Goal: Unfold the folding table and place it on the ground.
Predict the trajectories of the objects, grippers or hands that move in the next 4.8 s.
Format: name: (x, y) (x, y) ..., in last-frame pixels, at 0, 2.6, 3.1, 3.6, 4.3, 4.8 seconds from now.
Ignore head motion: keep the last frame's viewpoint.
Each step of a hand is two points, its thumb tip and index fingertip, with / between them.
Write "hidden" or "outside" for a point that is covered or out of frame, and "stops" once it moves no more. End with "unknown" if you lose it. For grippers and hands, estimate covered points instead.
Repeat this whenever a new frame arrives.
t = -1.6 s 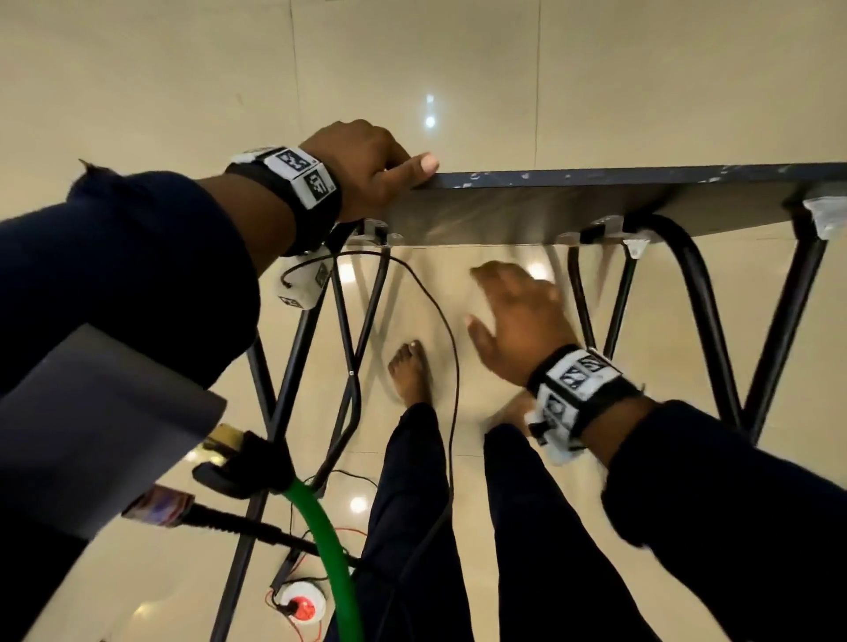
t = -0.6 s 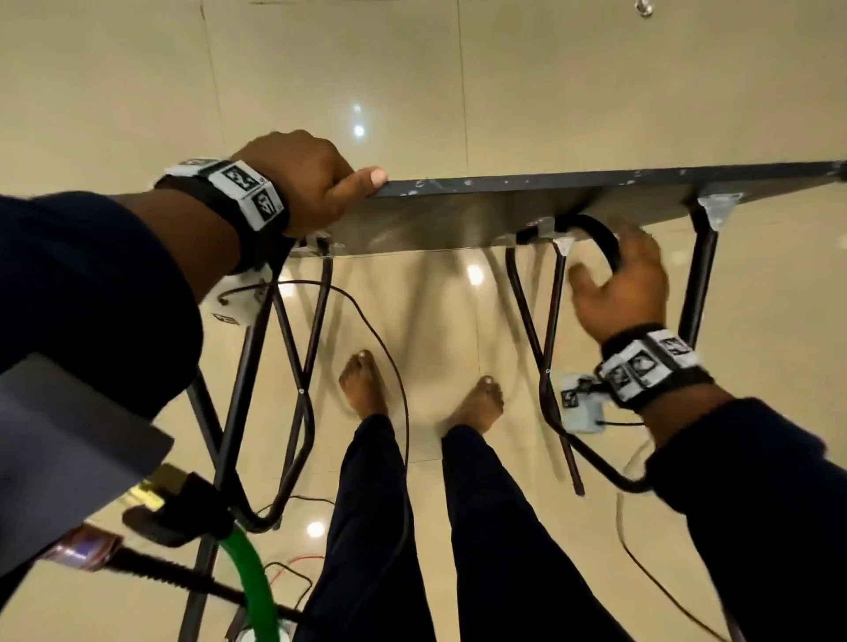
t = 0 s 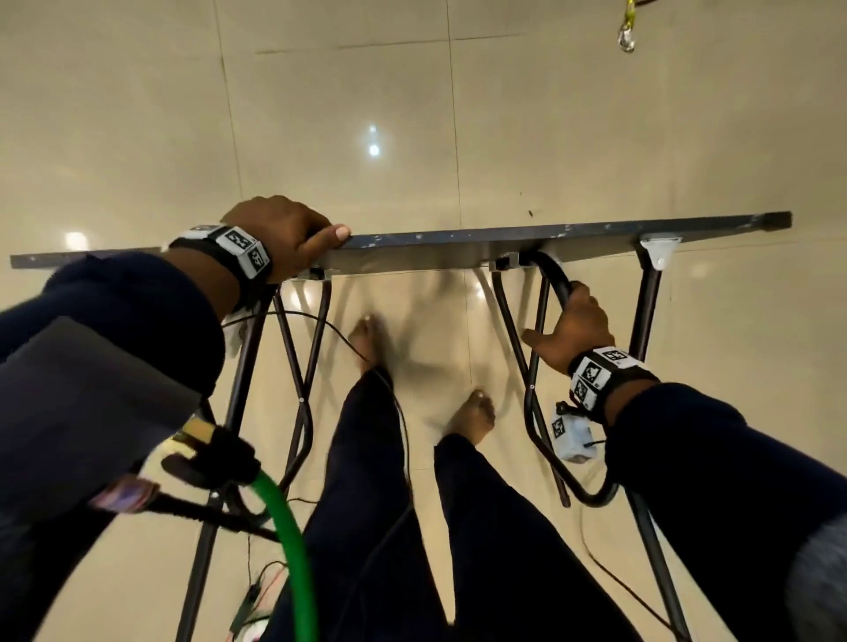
black marble-pattern folding table: (417, 249) hidden outside outside (741, 192) (775, 224)

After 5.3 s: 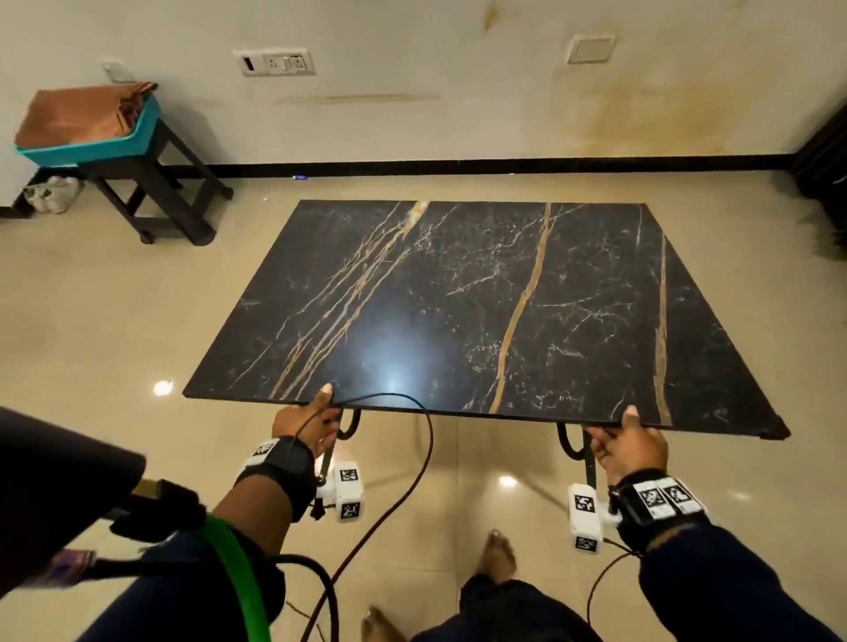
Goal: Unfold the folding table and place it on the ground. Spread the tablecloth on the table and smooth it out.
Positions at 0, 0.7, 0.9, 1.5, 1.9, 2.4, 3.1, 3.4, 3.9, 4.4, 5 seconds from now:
black marble-pattern folding table: (476, 302) (465, 365) (464, 392) (475, 427) (473, 449) (482, 460) (470, 453) (470, 453) (476, 431) (480, 439) (472, 433)
left hand: (333, 388)/(335, 406) (330, 486)/(339, 492) (325, 521)/(338, 530) (334, 569)/(342, 585) (336, 600)/(344, 609) outside/(337, 625) outside/(371, 589) outside/(366, 596) (350, 594)/(363, 609) (345, 609)/(360, 623) (388, 559)/(338, 504)
right hand: (626, 410)/(614, 413) (615, 524)/(597, 519) (611, 556)/(602, 565) (629, 568)/(621, 600) (637, 605)/(627, 630) (618, 641)/(658, 593) outside/(615, 611) outside/(639, 638) unknown

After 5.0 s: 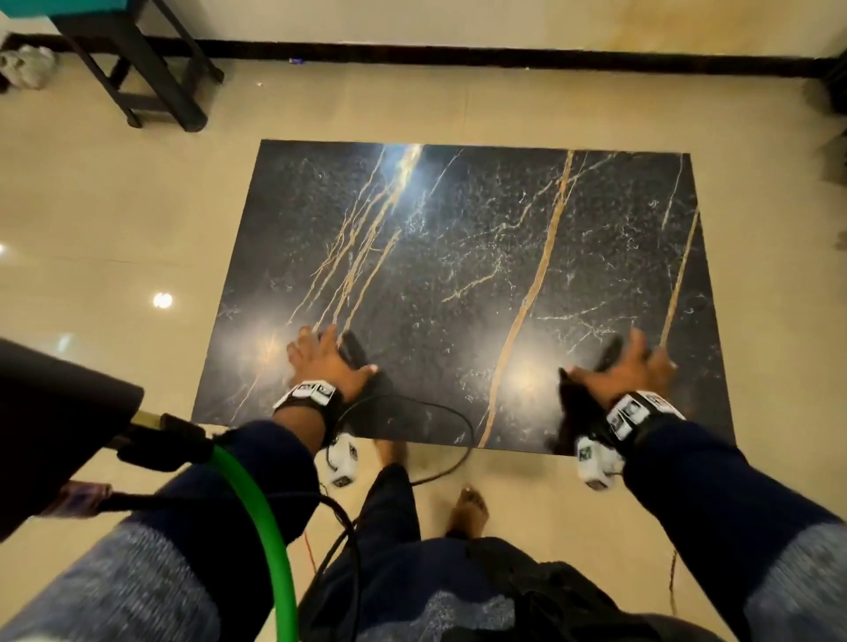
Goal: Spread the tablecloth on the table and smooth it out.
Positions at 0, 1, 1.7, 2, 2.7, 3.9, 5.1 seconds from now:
left hand: (377, 368)/(333, 326) (410, 328)/(384, 247) (336, 291)/(319, 215) (337, 291)/(323, 217) (374, 360)/(349, 281) (460, 455)/(440, 375) (135, 426)/(141, 392)
right hand: (563, 375)/(625, 341) (415, 328)/(457, 249) (339, 291)/(334, 211) (341, 299)/(339, 213) (441, 344)/(455, 294) (665, 477)/(715, 457) (377, 440)/(383, 437)

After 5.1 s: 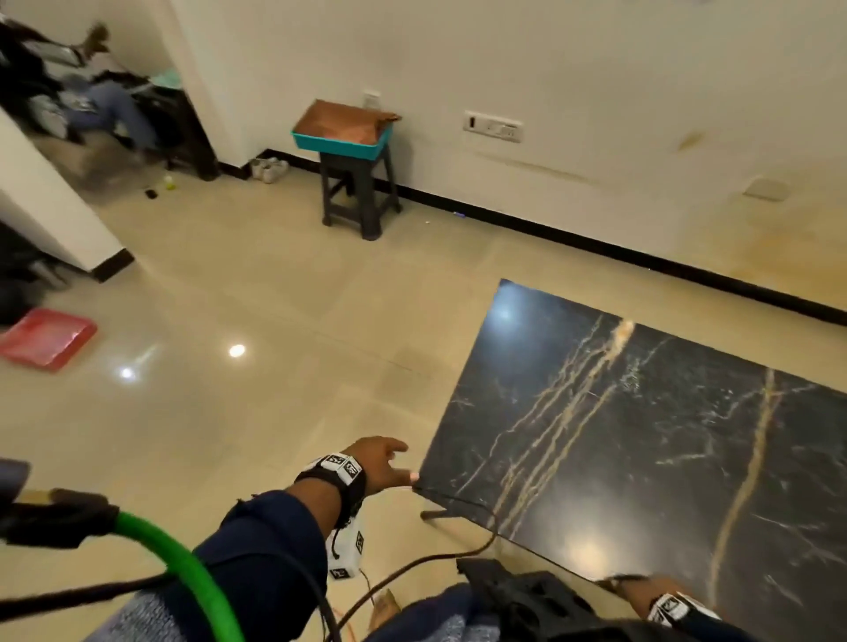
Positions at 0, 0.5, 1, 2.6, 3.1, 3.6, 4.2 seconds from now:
orange-brown tablecloth: (344, 123) (344, 123) (344, 123) (344, 123) (353, 121) (349, 113) outside
left hand: (420, 480)/(406, 448) (322, 380)/(314, 372) (268, 289)/(265, 291) (317, 79)/(317, 85) (320, 90)/(319, 94) (327, 77)/(327, 79) (310, 5)/(314, 15)
right hand: (594, 578)/(595, 577) (450, 431)/(466, 431) (348, 324)/(358, 326) (362, 107)/(363, 110) (364, 113)/(381, 117) (365, 104)/(373, 108) outside

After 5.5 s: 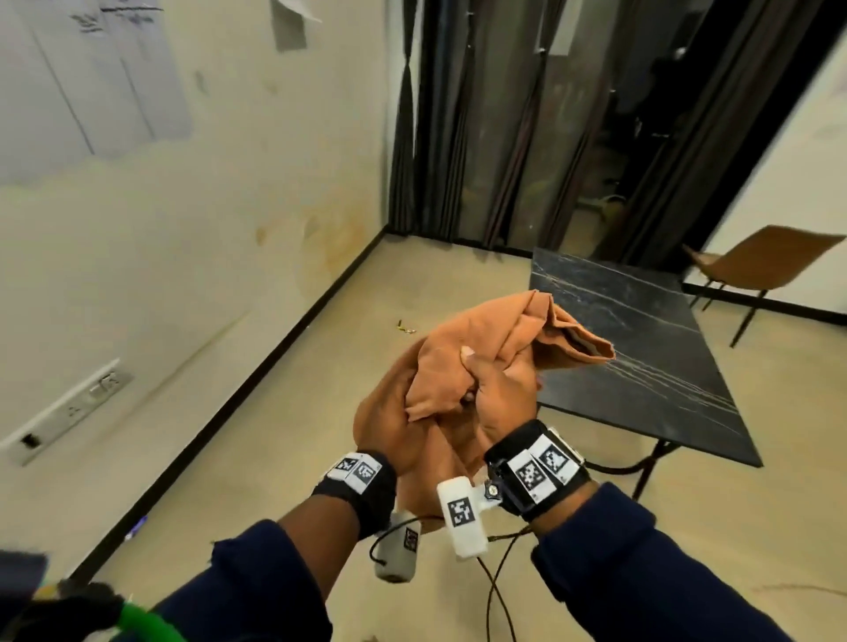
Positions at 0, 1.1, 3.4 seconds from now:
orange-brown tablecloth: (457, 371) (698, 253) (668, 321)
left hand: (430, 399)/(421, 345) (591, 263)/(593, 270) (627, 361)/(585, 352)
right hand: (465, 355)/(500, 323) (692, 247)/(712, 231) (646, 357)/(663, 349)

